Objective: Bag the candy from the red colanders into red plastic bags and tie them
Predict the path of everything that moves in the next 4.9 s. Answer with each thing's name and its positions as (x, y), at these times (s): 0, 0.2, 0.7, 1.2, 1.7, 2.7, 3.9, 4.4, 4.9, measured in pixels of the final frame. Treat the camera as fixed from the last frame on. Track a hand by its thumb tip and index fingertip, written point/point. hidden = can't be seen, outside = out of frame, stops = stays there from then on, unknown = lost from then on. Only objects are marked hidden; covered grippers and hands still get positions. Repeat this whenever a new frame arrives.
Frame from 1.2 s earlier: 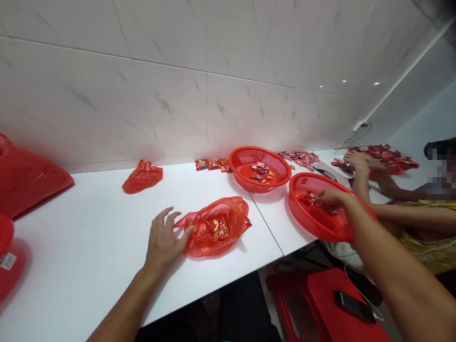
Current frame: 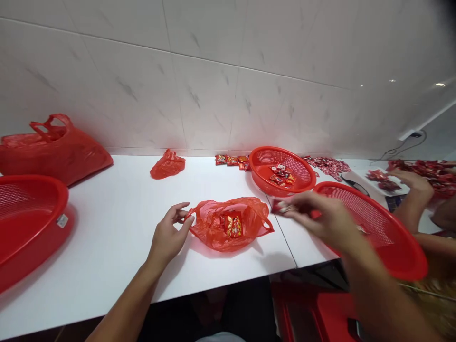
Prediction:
red plastic bag: (228, 225) (223, 230) (226, 223) (198, 251) (209, 243) (174, 261) (168, 282) hidden hidden
red plastic bag: (167, 166) (167, 166) (167, 166) (167, 166) (167, 166) (167, 166) (167, 166) (167, 166) (178, 190)
handful of wrapped candies: (279, 206) (233, 228) (219, 223) hidden hidden hidden hidden hidden hidden
left hand: (193, 216)/(188, 206) (198, 215)/(194, 202) (175, 198)/(171, 186) (204, 195)/(211, 180) (211, 231)/(207, 190) (175, 223)/(179, 227) (171, 263)/(177, 257) unknown
right hand: (285, 213)/(286, 206) (234, 219)/(237, 214) (281, 205)/(284, 216) (192, 200)/(194, 219) (198, 209)/(205, 227) (183, 231)/(174, 236) (187, 251)/(191, 248) (166, 191)/(168, 173) (183, 216)/(183, 201)

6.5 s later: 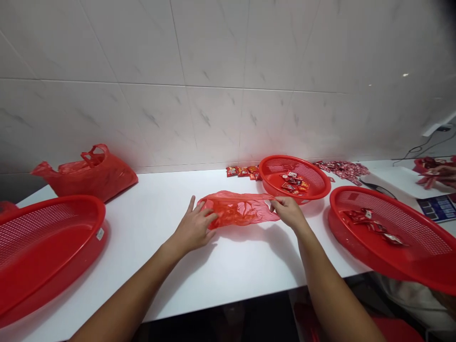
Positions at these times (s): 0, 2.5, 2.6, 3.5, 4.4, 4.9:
red plastic bag: (239, 209) (255, 228) (258, 229) (250, 232) (238, 224) (209, 261)
handful of wrapped candies: hidden hidden (356, 206) (253, 226) hidden hidden
left hand: (210, 229)/(218, 222) (244, 245)/(237, 221) (242, 244)/(238, 221) (223, 235)/(230, 220) (198, 201)/(193, 193) (218, 200)/(220, 188)

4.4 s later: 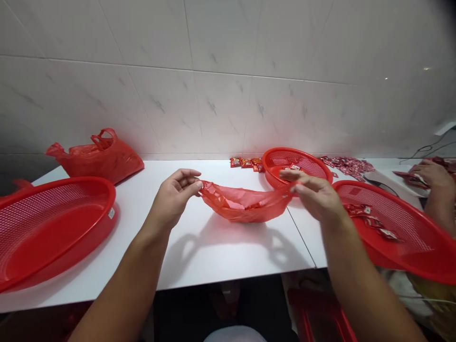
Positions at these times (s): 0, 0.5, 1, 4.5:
red plastic bag: (244, 203) (218, 230) (224, 220) hidden
left hand: (205, 184)/(200, 176) (224, 182)/(226, 172) (228, 213)/(220, 183) (132, 163)/(125, 161)
right hand: (295, 188)/(295, 194) (213, 183)/(217, 201) (216, 186)/(220, 203) (218, 204)/(220, 210)

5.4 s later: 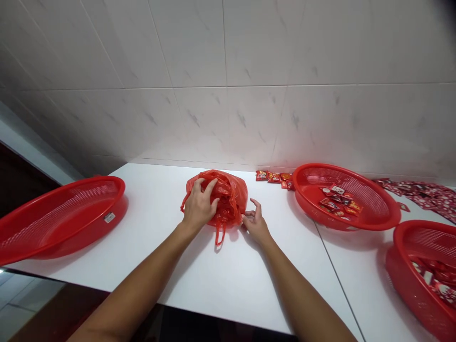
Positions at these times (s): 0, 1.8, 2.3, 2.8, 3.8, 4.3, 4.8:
large red bag stuffed with bags: (219, 198) (205, 217) (214, 208) (203, 171) (205, 166) stops
bunch of empty red plastic bags: hidden (209, 196) (173, 165) (169, 177) (163, 198) stops
red plastic bag: hidden hidden hidden hidden (258, 209) (245, 215) (249, 215)
left hand: (215, 198)/(216, 184) (211, 200)/(214, 203) (135, 149)/(150, 151) unknown
right hand: (242, 216)/(250, 200) (223, 223)/(237, 196) (228, 217)/(234, 205) (219, 187)/(233, 174) (268, 215)/(288, 192) (269, 218)/(269, 197) (247, 220)/(242, 220)

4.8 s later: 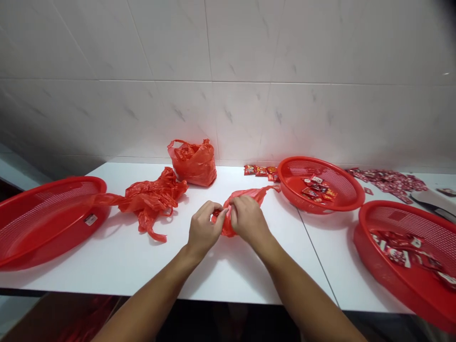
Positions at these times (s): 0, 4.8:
red plastic bag: (239, 207) (269, 221)
left hand: (223, 210)/(221, 215) (241, 229)/(241, 222)

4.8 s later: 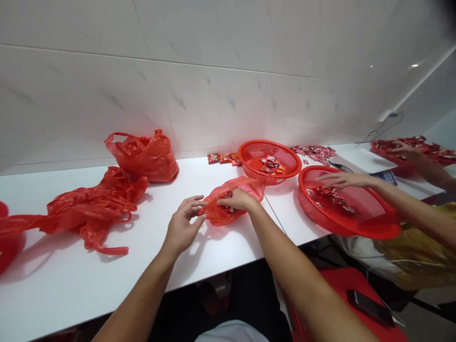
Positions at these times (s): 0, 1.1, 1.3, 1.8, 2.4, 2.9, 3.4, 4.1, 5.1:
red plastic bag: (232, 200) (228, 213) (222, 219) (227, 215) (216, 224) (221, 226) (219, 226) (218, 228) hidden
left hand: (207, 213)/(207, 207) (226, 172)/(222, 168) (216, 174)/(217, 167) (224, 204)/(223, 176) (214, 200)/(212, 202) (217, 202)/(222, 196) (217, 207)/(225, 208) (218, 222)/(215, 206) outside

